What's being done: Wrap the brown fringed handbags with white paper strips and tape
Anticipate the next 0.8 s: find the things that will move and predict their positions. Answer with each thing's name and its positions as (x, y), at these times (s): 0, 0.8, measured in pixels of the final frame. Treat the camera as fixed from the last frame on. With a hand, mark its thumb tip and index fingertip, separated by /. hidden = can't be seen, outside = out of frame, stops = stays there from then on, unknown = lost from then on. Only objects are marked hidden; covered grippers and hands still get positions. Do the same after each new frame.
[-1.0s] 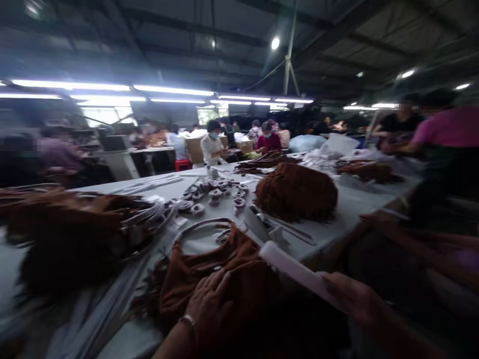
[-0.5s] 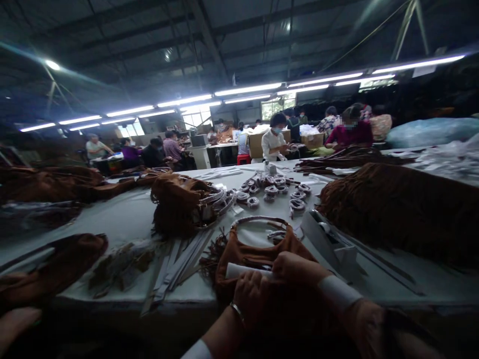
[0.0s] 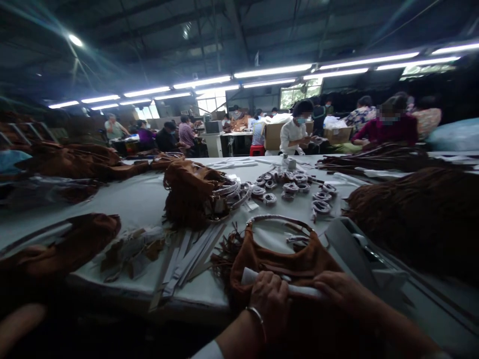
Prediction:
left hand: (290, 301)/(287, 290) (286, 292)/(286, 293)
right hand: (313, 283)/(313, 294) (304, 296)/(299, 294)

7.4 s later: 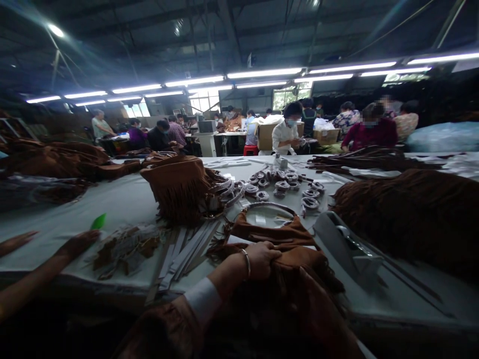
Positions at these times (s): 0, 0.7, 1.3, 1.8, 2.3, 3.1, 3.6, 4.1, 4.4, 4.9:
brown fringed handbag: (273, 254) (278, 264) (280, 262) (274, 258) stops
thin white paper band: hidden hidden hidden hidden hidden hidden hidden hidden (263, 310) (267, 222)
left hand: (271, 270)/(284, 260) (250, 277)/(260, 261) (249, 297)/(256, 272) (269, 289)/(268, 278) (249, 311)/(256, 285) (248, 307)/(256, 289) (268, 288)/(274, 279) (266, 293)/(272, 284) (267, 312)/(272, 295) (270, 294)/(270, 282)
right hand: (285, 271)/(275, 268) (312, 297)/(307, 300) (326, 303)/(325, 311) (321, 296)/(319, 300) (325, 301)/(326, 310) (327, 301)/(325, 306) (332, 309)/(328, 301) (281, 317)/(268, 314) (277, 306)/(269, 308) (268, 217)/(271, 218)

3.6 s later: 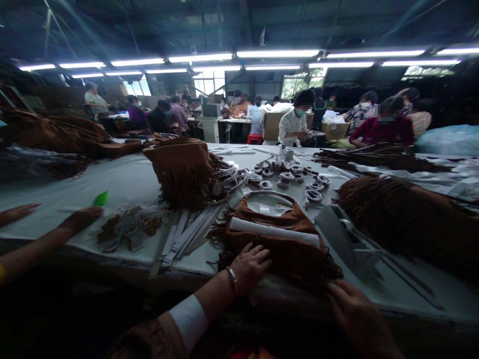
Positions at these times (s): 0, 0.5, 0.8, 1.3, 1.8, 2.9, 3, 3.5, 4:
thin white paper band: hidden hidden (262, 291) (269, 211) (268, 210) (271, 228) (272, 229) (270, 235) (271, 242)
left hand: (269, 272)/(275, 264) (266, 276)/(272, 268) (266, 293)/(271, 278) (269, 277)/(270, 266) (277, 283)/(277, 271) unknown
right hand: (329, 294)/(325, 288) (280, 298)/(267, 295) (277, 288)/(269, 289) (272, 206)/(274, 207) (264, 196)/(266, 196) (273, 245)/(266, 248) (273, 246)/(266, 248) (272, 255)/(269, 262) (287, 252)/(281, 237)

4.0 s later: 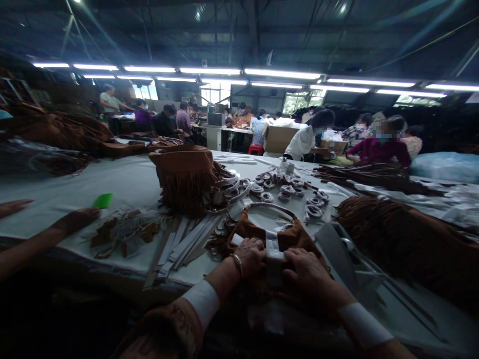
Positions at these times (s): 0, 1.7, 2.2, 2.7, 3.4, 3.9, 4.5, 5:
left hand: (267, 268)/(266, 256) (269, 261)/(266, 252) (261, 255)/(251, 250) (261, 249)/(247, 246) (273, 267)/(270, 254) (271, 263)/(268, 260) (265, 262)/(275, 249) (267, 261)/(272, 258)
right hand: (289, 269)/(283, 253) (291, 267)/(285, 263) (288, 263)/(291, 260) (289, 258)/(295, 266) (289, 261)/(295, 267) (281, 264)/(274, 261) (274, 277)/(272, 283) (279, 296)/(277, 300)

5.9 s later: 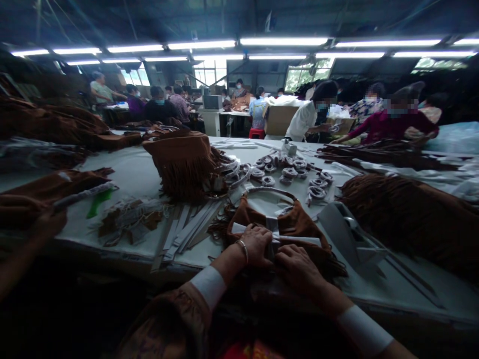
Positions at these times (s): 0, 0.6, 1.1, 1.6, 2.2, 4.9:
left hand: (274, 267)/(274, 240) (273, 274)/(276, 241) (274, 274)/(276, 241) (274, 275)/(274, 241) (272, 274)/(274, 242) (274, 272)/(275, 269)
right hand: (275, 266)/(277, 264) (279, 273)/(275, 267) (286, 291)/(274, 275) (281, 290)/(280, 299) (280, 257)/(278, 263) unknown

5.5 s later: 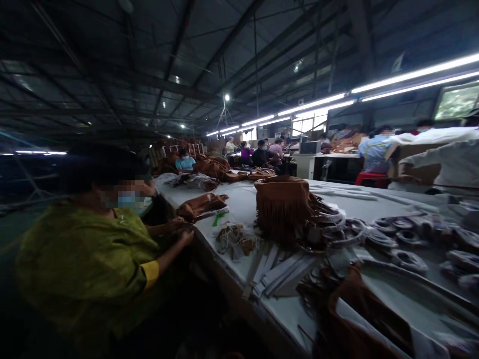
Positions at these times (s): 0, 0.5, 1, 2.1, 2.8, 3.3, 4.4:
brown fringed handbag: (364, 322) (364, 322) (364, 322) (364, 322) (364, 322) outside outside
wide folded white paper strip: (362, 325) (362, 325) (362, 325) (362, 325) outside outside outside

